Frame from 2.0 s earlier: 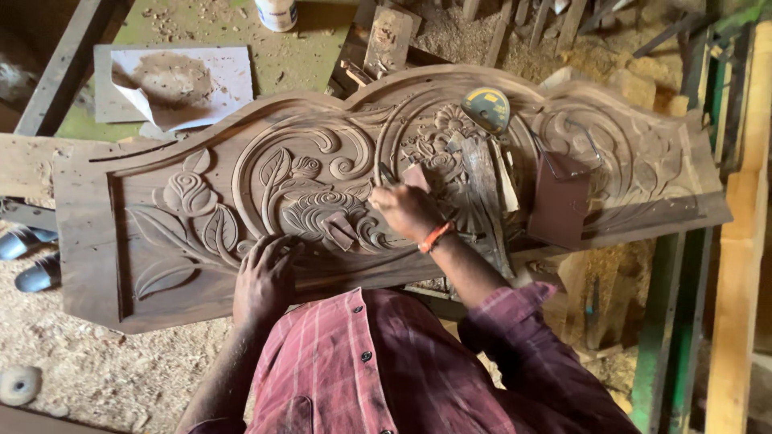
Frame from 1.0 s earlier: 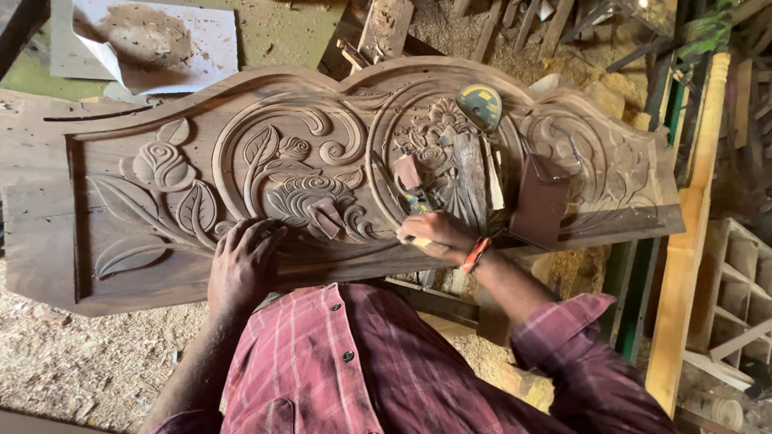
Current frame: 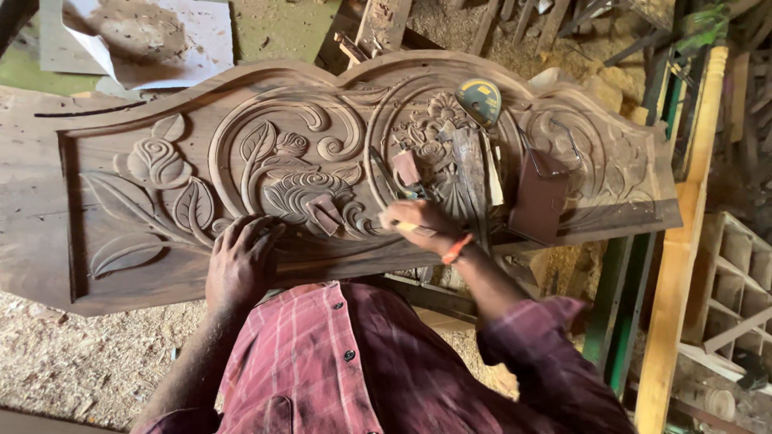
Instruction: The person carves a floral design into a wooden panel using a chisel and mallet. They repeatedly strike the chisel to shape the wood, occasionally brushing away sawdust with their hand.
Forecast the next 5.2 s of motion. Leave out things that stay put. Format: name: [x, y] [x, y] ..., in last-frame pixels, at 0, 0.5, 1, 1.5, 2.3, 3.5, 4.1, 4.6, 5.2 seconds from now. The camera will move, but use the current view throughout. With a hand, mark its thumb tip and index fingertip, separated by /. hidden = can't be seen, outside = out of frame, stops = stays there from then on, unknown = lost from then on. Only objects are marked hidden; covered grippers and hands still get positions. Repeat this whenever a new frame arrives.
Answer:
wooden block mallet: [472, 183] [472, 183] [472, 183] [472, 183] [472, 183] [472, 183] [490, 203] [484, 183] [482, 143]
flat carving blade with pale wrapped grip: [410, 227] [401, 220] [406, 231] [384, 174] [410, 232] [465, 256] [456, 176] stops
thin metal chisel: hidden hidden hidden hidden hidden hidden hidden [346, 208] [376, 149]
left hand: [273, 253]/[282, 224] [274, 255]/[282, 225] [275, 255]/[283, 226] [274, 257]/[283, 228] [275, 257]/[282, 228] [239, 244]/[235, 237] [313, 257]/[289, 226] [349, 209]/[346, 210] [377, 165]/[368, 155]
right hand: [392, 221]/[393, 228] [380, 215]/[385, 220] [387, 217]/[388, 222] [370, 172]/[371, 170] [386, 216]/[387, 219] [452, 280]/[450, 274] [481, 209]/[490, 195] [480, 235]/[494, 219] [506, 204]/[510, 172]

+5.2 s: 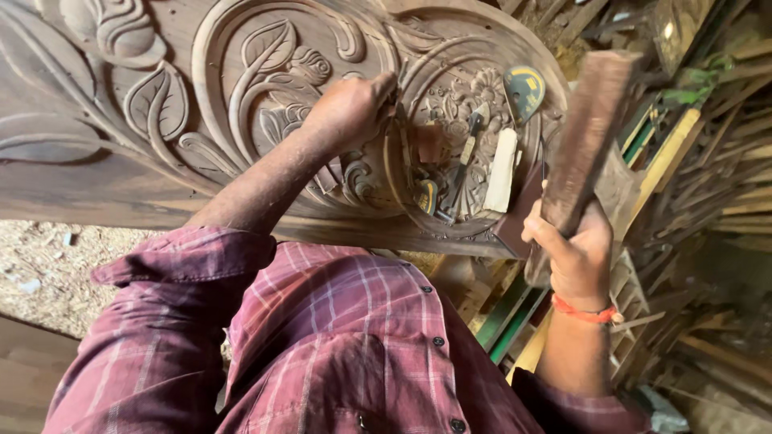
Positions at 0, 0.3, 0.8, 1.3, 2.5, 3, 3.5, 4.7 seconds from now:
wooden block mallet: [581, 163] [487, 99] [471, 53] [453, 48] [426, 55] [473, 39] [426, 63] [432, 55]
thin metal chisel: [399, 84] [395, 82] [398, 83] [394, 79] [391, 87] [399, 81] [395, 94] [393, 104]
left hand: [392, 105]/[386, 88] [394, 109]/[387, 86] [392, 108]/[383, 90] [391, 106]/[382, 92] [393, 108]/[381, 95] [391, 109]/[382, 102] [390, 113]/[381, 101] [391, 118]/[382, 110]
right hand: [531, 223]/[548, 189] [493, 174]/[530, 104] [466, 94]/[501, 15] [464, 91]/[481, 8] [478, 105]/[476, 33] [469, 90]/[481, 7] [473, 111]/[471, 36] [481, 116]/[476, 44]

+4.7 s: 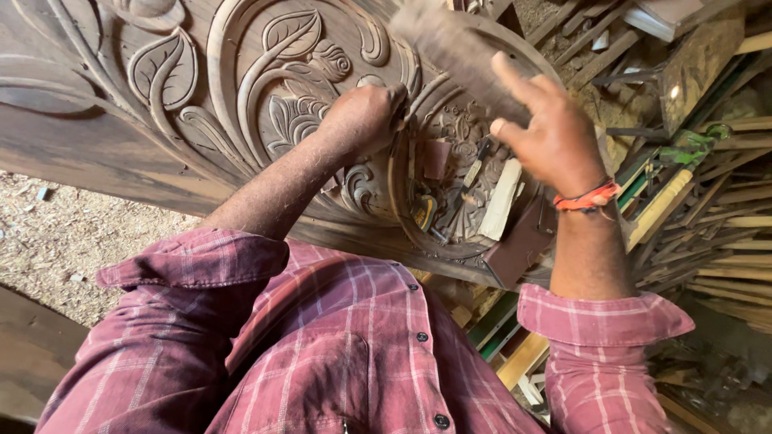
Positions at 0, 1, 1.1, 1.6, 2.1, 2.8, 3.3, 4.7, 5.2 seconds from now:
wooden block mallet: [464, 58] [443, 75] [450, 60] [480, 46] [438, 76] [432, 84] [442, 54] [420, 80] [444, 41]
thin metal chisel: [404, 101] [398, 100] [397, 98] [394, 101] [393, 103] [394, 110] [394, 106] [387, 115] [387, 112]
left hand: [401, 116]/[392, 106] [394, 120]/[385, 108] [394, 120]/[386, 109] [391, 122]/[384, 109] [390, 126]/[383, 111] [389, 131]/[384, 119] [389, 132]/[382, 118] [383, 139]/[381, 116] [385, 139]/[378, 122]
right hand: [493, 129]/[501, 57] [483, 130]/[482, 55] [487, 134]/[485, 61] [485, 115]/[495, 33] [485, 130]/[478, 58] [480, 139]/[474, 63] [485, 128]/[488, 51] [475, 137]/[462, 67] [477, 129]/[476, 53]

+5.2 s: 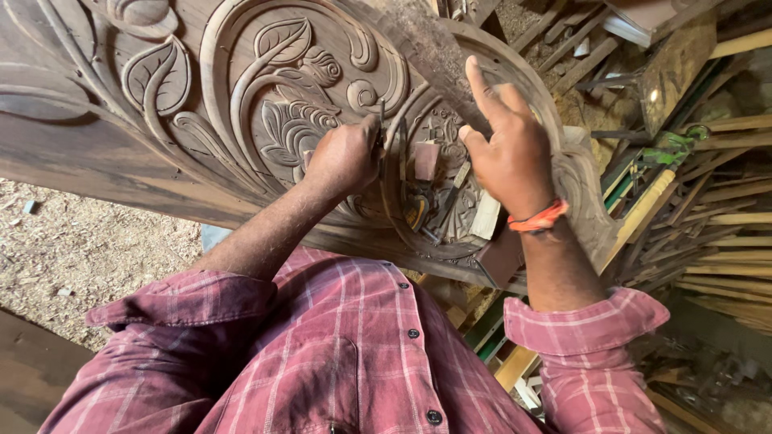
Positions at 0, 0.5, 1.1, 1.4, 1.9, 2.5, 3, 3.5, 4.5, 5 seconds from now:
wooden block mallet: [434, 58] [406, 102] [407, 55] [413, 56] [402, 106] [408, 59] [400, 108] [403, 82] [391, 109] [387, 64]
thin metal chisel: [380, 123] [377, 132] [377, 128] [376, 129] [375, 138] [374, 133] [372, 141] [375, 136] [370, 148] [370, 147]
left hand: [378, 149]/[371, 133] [380, 149]/[369, 137] [379, 151]/[366, 141] [379, 153]/[367, 140] [378, 154]/[368, 142] [371, 161]/[364, 146] [371, 164]/[364, 147] [369, 166]/[364, 151] [368, 175]/[360, 155] [368, 182]/[360, 158]
right hand: [466, 142]/[465, 71] [463, 152]/[447, 87] [456, 140]/[447, 72] [457, 141]/[450, 74] [458, 152]/[443, 87] [457, 143]/[449, 73] [460, 153]/[441, 92] [455, 151]/[447, 88] [451, 160]/[434, 103] [449, 147]/[436, 85]

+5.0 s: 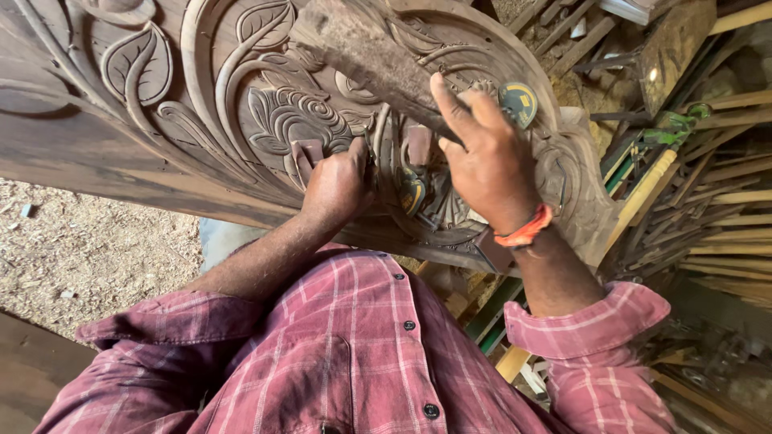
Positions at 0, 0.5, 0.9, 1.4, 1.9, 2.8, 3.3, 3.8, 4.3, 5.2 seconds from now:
wooden block mallet: [376, 66] [379, 122] [382, 123] [366, 76] [378, 124] [407, 119] [482, 193] [476, 205] [454, 229] [443, 186]
thin metal chisel: [368, 147] [366, 156] [366, 159] [365, 153] [365, 159] [365, 178] [279, 164] [327, 189] [372, 129] [388, 126]
left hand: [368, 183]/[358, 159] [366, 181]/[356, 161] [366, 188]/[356, 164] [366, 193]/[355, 165] [364, 189]/[354, 166] [370, 201]/[359, 182] [312, 171]/[308, 174] [340, 191]/[338, 197] [377, 165]/[368, 155] [338, 195]/[353, 198]
right hand: [445, 148]/[427, 86] [446, 156]/[416, 104] [443, 162]/[419, 111] [442, 152]/[420, 99] [444, 157]/[413, 111] [466, 173]/[456, 115] [479, 223]/[470, 220] [471, 227]/[463, 222] [439, 259]/[432, 251] [415, 241]/[440, 226]

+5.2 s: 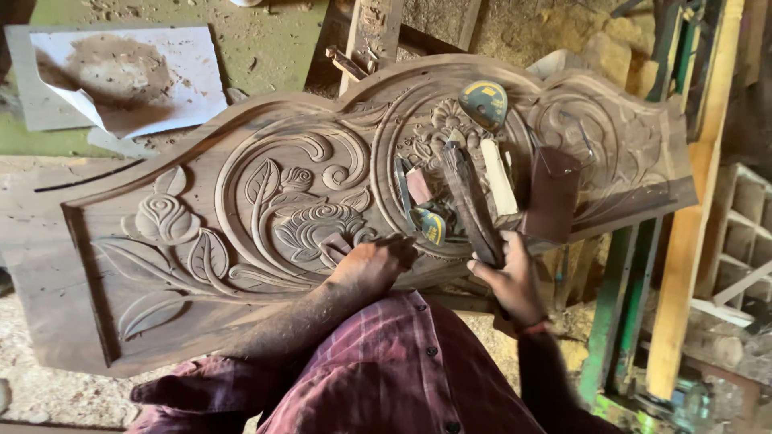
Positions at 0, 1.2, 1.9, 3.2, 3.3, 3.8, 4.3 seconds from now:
wooden block mallet: [472, 205] [490, 220] [392, 99] [426, 64] [393, 89] [402, 71] [403, 71]
thin metal chisel: [422, 250] [369, 114] [379, 122] [380, 111] stops
left hand: [398, 258]/[410, 253] [370, 139]/[377, 118] [386, 141]/[382, 128] [380, 144]/[380, 136] stops
right hand: [473, 262]/[488, 236] [474, 258]/[480, 246] [435, 139]/[426, 79] [433, 110]/[434, 45] [434, 117]/[428, 53] [437, 116]/[429, 55] [438, 121]/[430, 60]

